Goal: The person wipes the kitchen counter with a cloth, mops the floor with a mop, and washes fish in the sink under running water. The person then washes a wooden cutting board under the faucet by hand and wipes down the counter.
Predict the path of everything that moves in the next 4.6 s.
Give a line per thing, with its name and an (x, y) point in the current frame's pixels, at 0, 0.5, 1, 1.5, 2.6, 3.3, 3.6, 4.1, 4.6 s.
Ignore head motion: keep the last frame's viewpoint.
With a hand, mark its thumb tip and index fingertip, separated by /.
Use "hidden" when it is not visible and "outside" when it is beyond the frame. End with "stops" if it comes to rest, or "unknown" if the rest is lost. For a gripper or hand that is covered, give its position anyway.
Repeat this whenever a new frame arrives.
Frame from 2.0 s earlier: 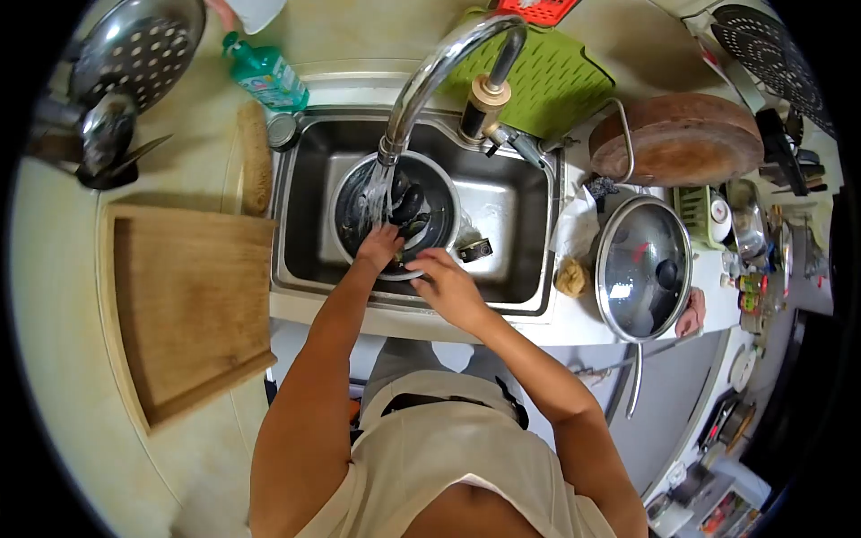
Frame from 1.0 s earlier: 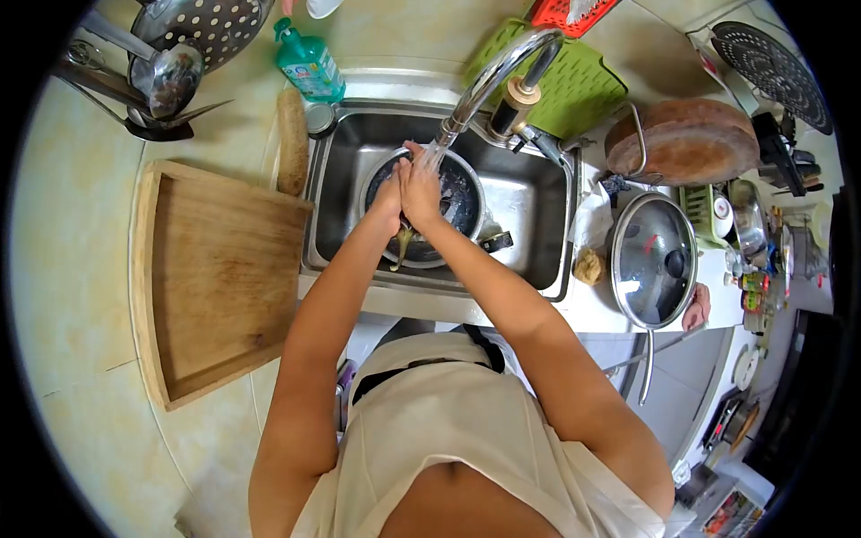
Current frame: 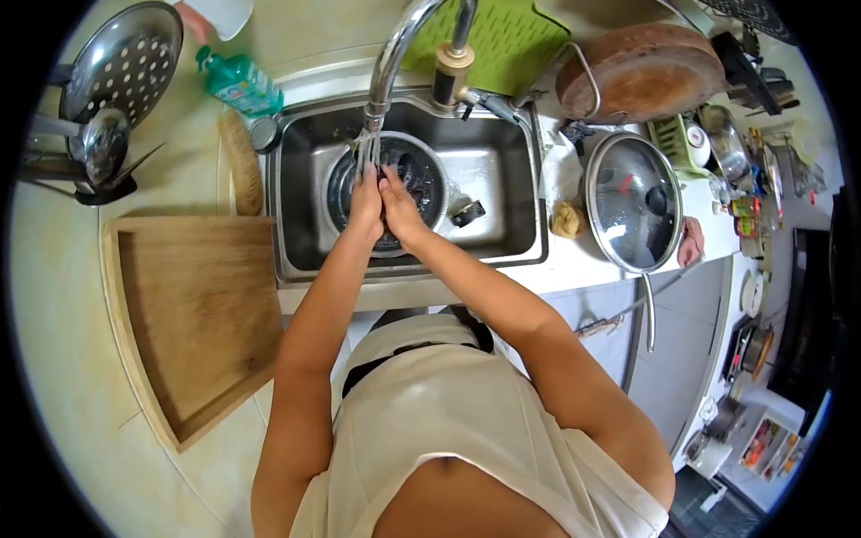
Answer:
small green-tipped eggplant: (375, 182) (363, 202) (355, 196) (365, 206) (362, 222) (342, 179) (336, 174) (327, 166) (361, 214)
long dark purple eggplant: (414, 178) (414, 178) (414, 178) (399, 186) (346, 158) (350, 161) (376, 189) (347, 138) (354, 167)
left hand: (366, 165)/(376, 170) (345, 158)/(371, 178) (341, 176)/(367, 194) (364, 183)/(374, 190) (375, 201)/(375, 201) (382, 219)/(370, 195) (389, 239)/(388, 222) (368, 202)/(343, 182) (350, 157)/(373, 166)
right hand: (384, 180)/(386, 168) (359, 161)/(351, 181) (364, 154)/(345, 160) (379, 152)/(371, 170) (354, 120)/(343, 138) (344, 169)/(357, 154) (348, 138)/(349, 147) (340, 169)/(356, 158) (355, 128)/(356, 131)

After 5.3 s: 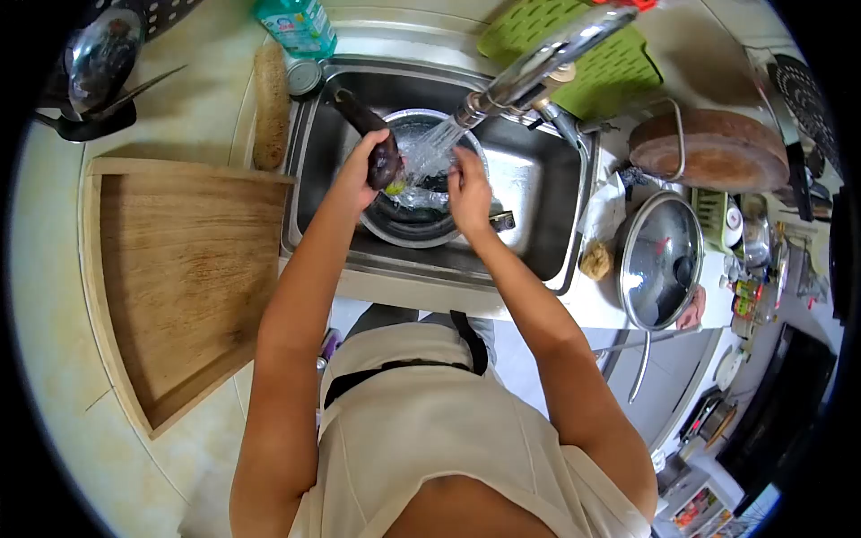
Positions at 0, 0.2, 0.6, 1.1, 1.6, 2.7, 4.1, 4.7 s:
pan with glass lid: (662, 261) (662, 261) (662, 261) (662, 261) (662, 261) (662, 261) (652, 255) (665, 304)
small green-tipped eggplant: (394, 182) (375, 212) (357, 183) hidden hidden hidden hidden hidden
long dark purple eggplant: (373, 137) (361, 167) (379, 159) (393, 137) (400, 148) hidden hidden hidden
slender dark eggplant: (421, 210) (421, 210) (406, 148) (409, 178) (412, 207) (434, 159) (502, 223) (532, 240)
left hand: (382, 130)/(393, 138) (373, 171)/(379, 179) (396, 170)/(387, 178) (400, 109)/(411, 124) (379, 177)/(379, 175) (406, 99)/(419, 109) (485, 217)/(484, 224) (517, 239)/(515, 239)
right hand: (451, 172)/(452, 152) (439, 198)/(429, 177) (413, 148)/(418, 147) (416, 159)/(423, 136) (429, 170)/(443, 156) (417, 182)/(433, 140) (633, 352)/(642, 345) (634, 391)/(634, 387)

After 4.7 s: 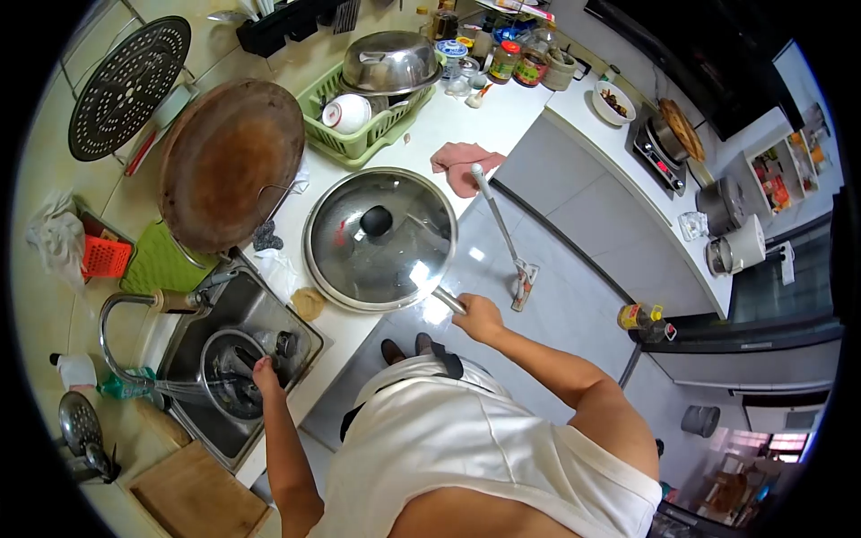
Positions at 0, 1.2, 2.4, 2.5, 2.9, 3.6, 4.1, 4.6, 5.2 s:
pan with glass lid: (379, 239) (515, 124) (507, 105) stops
pink cloth: (464, 165) (464, 165) (436, 175) (411, 193) (371, 216) (367, 220) (367, 220) (369, 219) (307, 293)
yellow dish rag: (307, 303) (305, 301) (300, 338) (292, 343) (274, 331) (263, 325) stops
white wipe: (278, 273) (278, 273) (278, 273) (278, 273) (278, 273) (277, 273) (280, 285) (272, 306) (273, 373)
left hand: (268, 357)/(270, 357) (314, 300)/(293, 300) (294, 344)/(281, 335) (287, 350)/(275, 343) (266, 331)/(255, 327) (269, 283)/(271, 276) (292, 295)/(280, 285) (279, 315)/(278, 306) (271, 376)/(271, 372)
right hand: (455, 317)/(460, 310) (548, 190)/(552, 193) (415, 176)/(411, 173) (392, 197)/(385, 190) (365, 227)/(348, 212) (285, 264)/(276, 256) (298, 286)/(291, 285) (364, 240)/(352, 225) (333, 315)/(307, 320)

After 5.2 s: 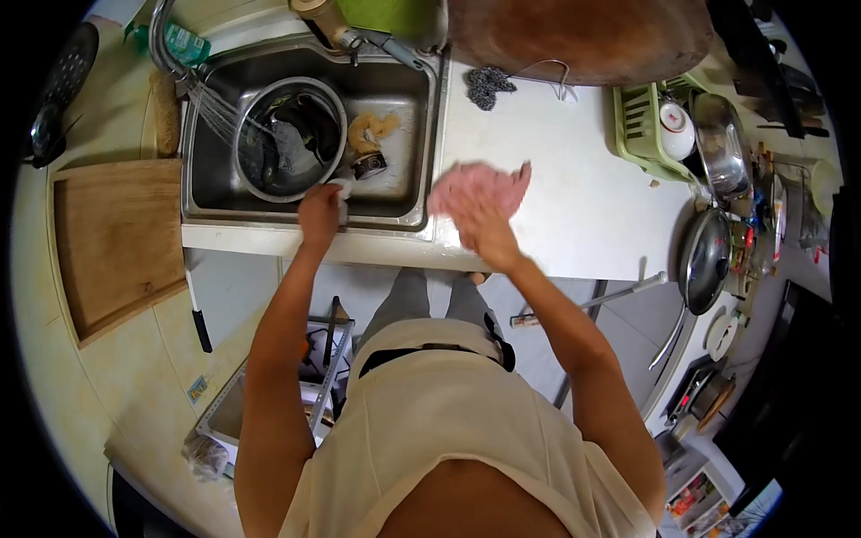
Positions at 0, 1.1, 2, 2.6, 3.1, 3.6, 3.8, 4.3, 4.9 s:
round wooden cutting board: (579, 31) (579, 31) (579, 31) (579, 31) (579, 31) (579, 31) (579, 31) (573, 5) (654, 59)
pink cloth: (479, 191) (482, 215) (609, 172) (641, 232) (668, 229) stops
white wipe: (342, 198) (414, 189) (414, 189) (414, 189) (414, 189) (414, 189) (414, 189) (414, 189) hidden
steel wool scourer: (487, 86) (487, 86) (481, 111) (520, 143) (520, 144) (577, 159) (632, 189) stops
left hand: (333, 194)/(337, 189) (431, 124)/(431, 119) (470, 113)/(461, 101) (511, 146)/(502, 134) (509, 145)/(501, 139) (574, 161)/(563, 149) (582, 131)/(573, 125) (465, 33)/(455, 23) (524, 44)/(492, 18)
right hand: (468, 229)/(446, 208) (489, 262)/(473, 234) (603, 190)/(615, 164) (644, 256)/(662, 231) (643, 229)/(660, 211) (654, 171)/(669, 148) (700, 130)/(719, 111) (711, 52)/(677, 36) (785, 106)/(764, 79)

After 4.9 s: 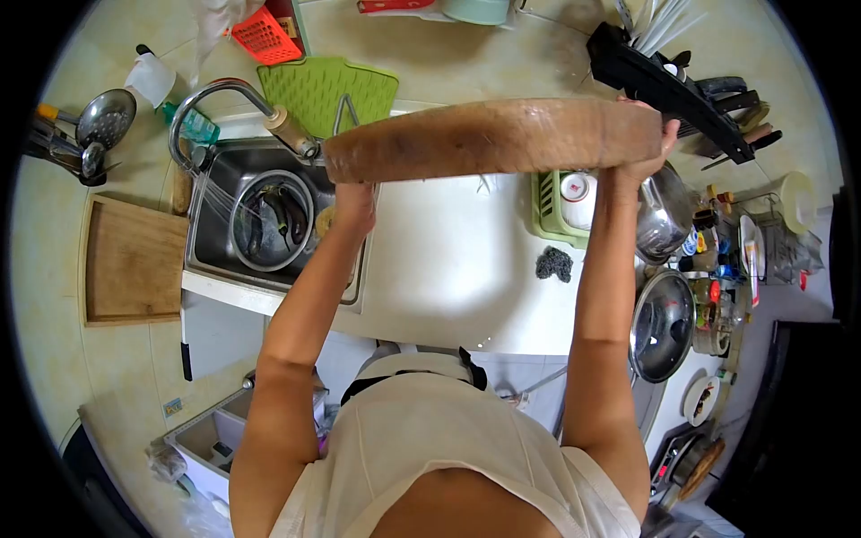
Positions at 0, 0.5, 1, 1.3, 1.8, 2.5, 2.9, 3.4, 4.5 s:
round wooden cutting board: (494, 140) (461, 209) (411, 287) (383, 280) (377, 272) (340, 257) stops
chrome gooseneck faucet spout: (187, 102) (187, 102) (187, 102) (187, 102) (187, 102) (216, 144) (225, 157) stops
left hand: (379, 159)/(362, 141) (354, 278)/(330, 247) (331, 292)/(315, 283) (310, 264)/(295, 268) (210, 195)/(186, 190) (264, 199)/(271, 187) (269, 249)/(253, 233) (272, 250)/(261, 232) (293, 218)/(285, 198)
right hand: (674, 126)/(638, 108) (649, 223)/(614, 196) (514, 286)/(497, 286) (455, 275)/(467, 288) (410, 288)/(433, 262) (363, 263)/(388, 246) (320, 232)/(338, 208) (298, 223)/(296, 194) (317, 302)/(328, 272)

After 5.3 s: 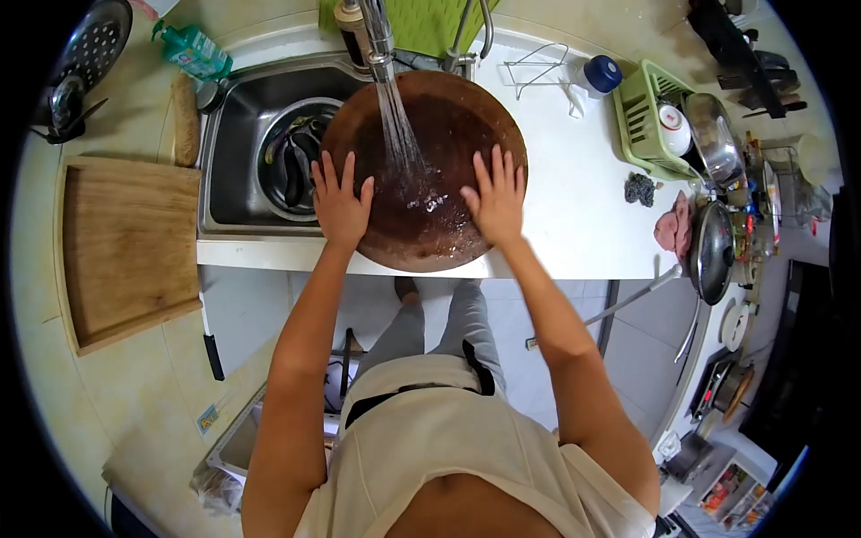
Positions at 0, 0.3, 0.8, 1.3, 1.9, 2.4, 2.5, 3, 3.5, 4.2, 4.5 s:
round wooden cutting board: (424, 171) (426, 171) (419, 169) (426, 169) (434, 169) (436, 167) (434, 168) (438, 170) (441, 171) (437, 172) (446, 169)
left hand: (368, 179)/(352, 154) (364, 184)/(341, 160) (482, 244)/(487, 210) (352, 168)/(337, 144) (374, 183)/(349, 155) (366, 180)/(350, 155) (365, 179)/(349, 156) (410, 221)/(389, 186) (380, 171)/(377, 140) (347, 167)/(328, 150) (419, 214)/(414, 178)
right hand: (464, 189)/(481, 155) (378, 181)/(388, 144) (486, 142)/(501, 116) (440, 182)/(475, 143) (428, 106)/(449, 80) (470, 157)/(488, 124) (486, 178)/(512, 148) (432, 169)/(448, 137) (465, 190)/(488, 161) (408, 121)/(428, 90) (445, 131)/(453, 101)

